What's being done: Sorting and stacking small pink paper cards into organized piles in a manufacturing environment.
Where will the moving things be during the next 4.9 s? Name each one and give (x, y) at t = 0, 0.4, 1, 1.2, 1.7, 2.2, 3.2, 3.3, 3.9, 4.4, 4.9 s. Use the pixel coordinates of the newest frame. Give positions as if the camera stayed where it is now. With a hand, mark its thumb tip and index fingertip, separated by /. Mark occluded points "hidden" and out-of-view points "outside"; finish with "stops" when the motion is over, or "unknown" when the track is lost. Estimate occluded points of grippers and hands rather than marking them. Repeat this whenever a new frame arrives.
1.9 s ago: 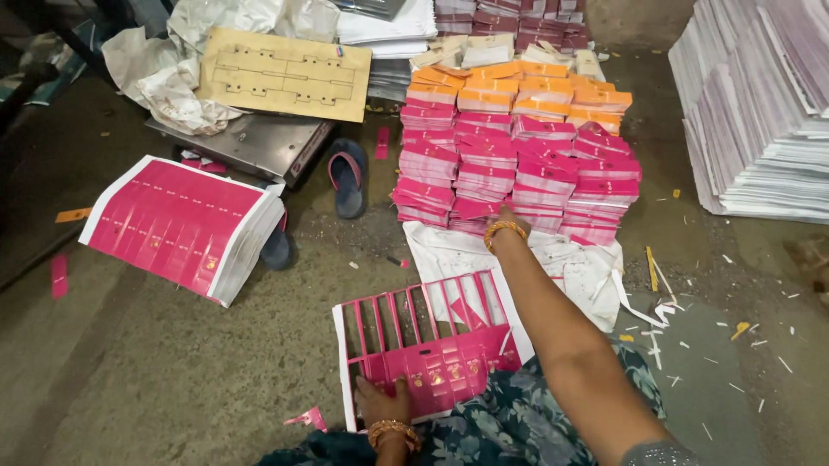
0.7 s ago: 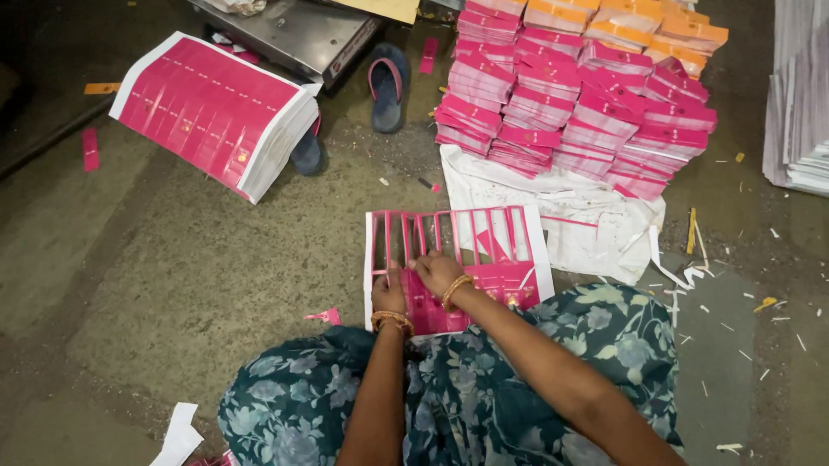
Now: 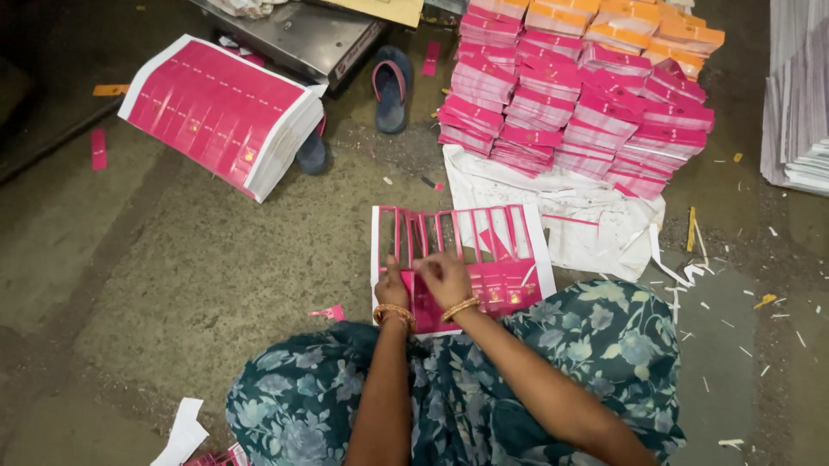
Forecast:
small bundle of pink cards: (409, 291) (418, 301) (455, 265) (532, 183) (531, 129) stops
left hand: (391, 258)/(405, 280) (393, 258)/(402, 276) (397, 271)/(405, 283) (401, 277)/(398, 295) (442, 306)/(396, 294) (433, 280)/(416, 282) (420, 265)/(425, 292) (419, 265)/(426, 290) (426, 269)/(426, 288) (408, 260)/(420, 277) (415, 260)/(418, 284)
right hand: (416, 266)/(420, 266) (409, 281)/(411, 266) (465, 258)/(466, 256) (556, 194)/(557, 198) (548, 144)/(546, 157) (477, 235)/(478, 232) (438, 260)/(449, 270) (439, 259)/(448, 269) (442, 267)/(447, 272) (425, 277)/(430, 276) (427, 287)/(427, 281)

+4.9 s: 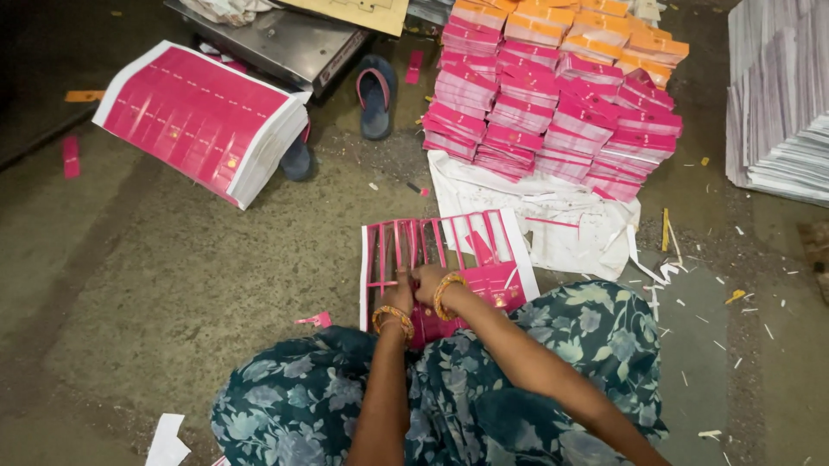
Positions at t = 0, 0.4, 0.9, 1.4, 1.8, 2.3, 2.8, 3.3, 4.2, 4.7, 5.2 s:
pink die-cut sheet bunch with white edges: (448, 274) (443, 271) (427, 275) (424, 280) stops
small bundle of pink cards: (421, 317) (418, 320) (503, 182) (498, 139) (496, 157) (487, 163) (480, 172) (475, 181) (475, 173) (495, 138) (493, 156)
left hand: (402, 266)/(404, 290) (398, 271)/(409, 278) (390, 275)/(391, 291) (430, 312)/(392, 301) (422, 310)/(387, 307) (423, 306)/(409, 304) (424, 308)/(394, 305) (425, 304)/(395, 303) (423, 301)/(415, 301) (424, 306)/(408, 304) (426, 307)/(412, 307)
right hand: (415, 293)/(414, 287) (424, 303)/(412, 290) (529, 175)/(527, 191) (521, 136)/(519, 154) (520, 145)/(534, 158) (523, 133)/(539, 152) (484, 182)/(498, 182) (485, 195)/(494, 191) (487, 189)/(488, 176) (508, 141)/(514, 132) (521, 148)/(519, 147)

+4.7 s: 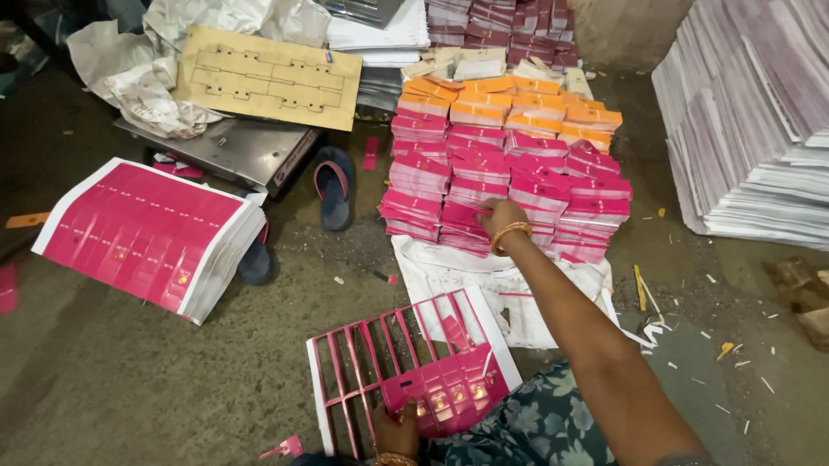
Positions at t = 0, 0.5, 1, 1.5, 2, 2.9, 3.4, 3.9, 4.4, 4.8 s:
small bundle of pink cards: (465, 216) (465, 233) (462, 230) (454, 247) (455, 251) (467, 236) (457, 250) (463, 254) (465, 251) (480, 213)
right hand: (477, 218)/(482, 208) (492, 222)/(489, 221) (477, 211)/(475, 207) (458, 254)/(471, 242) (469, 266)/(480, 252) (491, 215)/(495, 214) (464, 248)/(466, 249) (486, 264)/(497, 265) (494, 254)/(491, 256) (506, 213)/(509, 220)

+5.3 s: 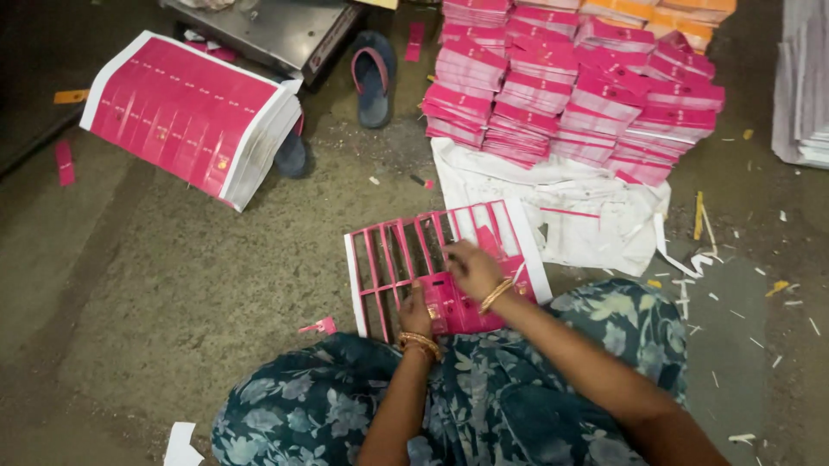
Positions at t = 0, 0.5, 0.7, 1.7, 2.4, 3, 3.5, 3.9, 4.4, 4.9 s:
small bundle of pink cards: (433, 306) (438, 306) (438, 306) (445, 291) (521, 106) (529, 119) stops
left hand: (418, 282)/(430, 300) (410, 273)/(433, 289) (409, 274)/(430, 292) (406, 273)/(422, 283) (471, 310)/(429, 289) (444, 293)/(439, 294) (441, 273)/(451, 295) (431, 275)/(460, 285) (426, 279)/(450, 301) (433, 283)/(442, 288)
right hand: (450, 263)/(443, 250) (440, 277)/(437, 272) (434, 276)/(437, 276) (443, 262)/(446, 262) (548, 105)/(548, 128) (470, 265)/(464, 250) (461, 274)/(460, 272) (464, 272)/(466, 272) (461, 295)/(465, 295) (452, 296)/(458, 294)

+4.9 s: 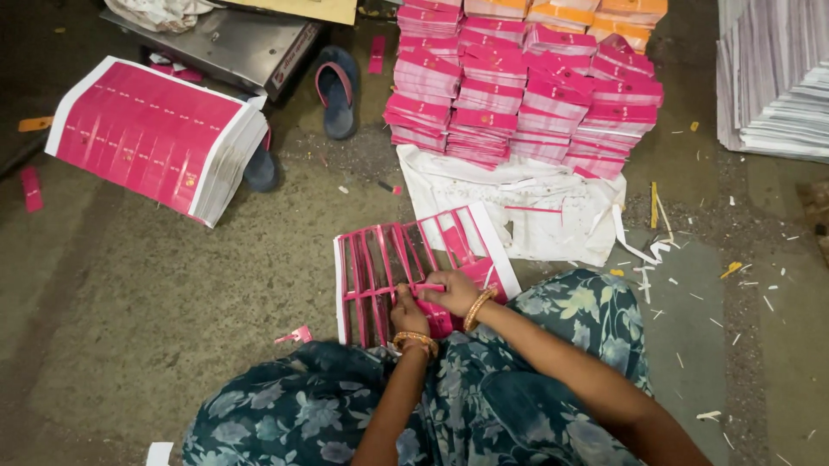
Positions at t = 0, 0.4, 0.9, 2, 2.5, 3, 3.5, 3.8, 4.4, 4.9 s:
pink die-cut sheet bunch with white edges: (426, 278) (411, 283) (413, 282) (409, 279) (412, 280) (412, 272) (413, 277) (422, 272) (415, 267) (402, 269)
small bundle of pink cards: (438, 315) (450, 280) (480, 118) (470, 117) (469, 113) (475, 110) stops
small bundle of pink cards: hidden hidden hidden hidden hidden (433, 290) (438, 297) (449, 300) (456, 281) (532, 229)
left hand: (401, 285)/(412, 290) (391, 286)/(414, 297) (422, 289)/(419, 298) (430, 291)/(424, 296) (432, 293)/(428, 298) (439, 289)/(434, 287) (442, 289)/(442, 280) (451, 292)/(457, 288) (433, 279)/(437, 279) (428, 305)/(379, 293)
right hand: (419, 296)/(426, 294) (460, 256)/(458, 255) (516, 111)/(515, 117) (488, 142)/(513, 116) (481, 131)/(517, 121) (451, 241)/(450, 235) (439, 254)/(438, 250) (442, 252)/(444, 254) (449, 254)/(448, 252) (526, 199)/(532, 195)

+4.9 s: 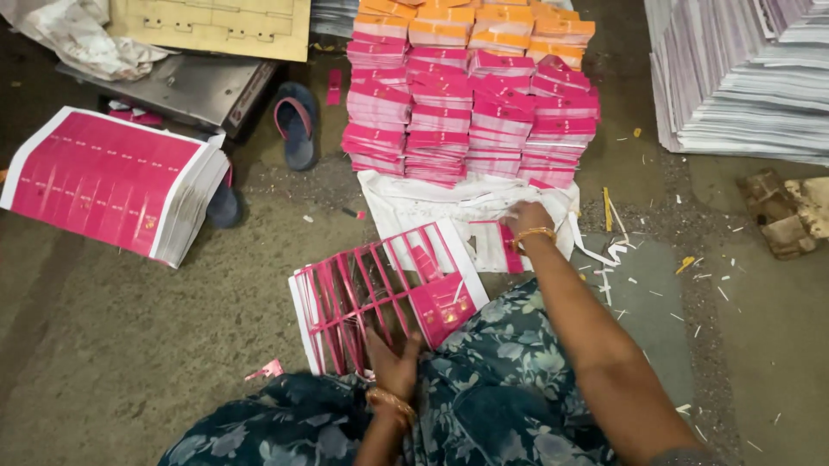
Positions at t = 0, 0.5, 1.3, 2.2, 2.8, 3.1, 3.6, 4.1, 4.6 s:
small bundle of pink cards: (429, 315) (433, 300) (446, 312) (449, 315) (520, 249) (515, 243) stops
left hand: (416, 334)/(366, 326) (454, 305)/(411, 302) (421, 287)/(441, 287) (422, 291)/(444, 308) (452, 301)/(448, 305) (453, 297)/(450, 300) (446, 298)/(441, 285) (453, 304)/(451, 288) (436, 295)/(443, 296)
right hand: (504, 217)/(509, 213) (445, 267)/(443, 258) (442, 266)/(448, 266) (442, 299)/(454, 299) (513, 224)/(530, 210) (471, 251)/(490, 244) (454, 252)/(470, 272) (449, 249)/(467, 257) (454, 301)/(457, 293)

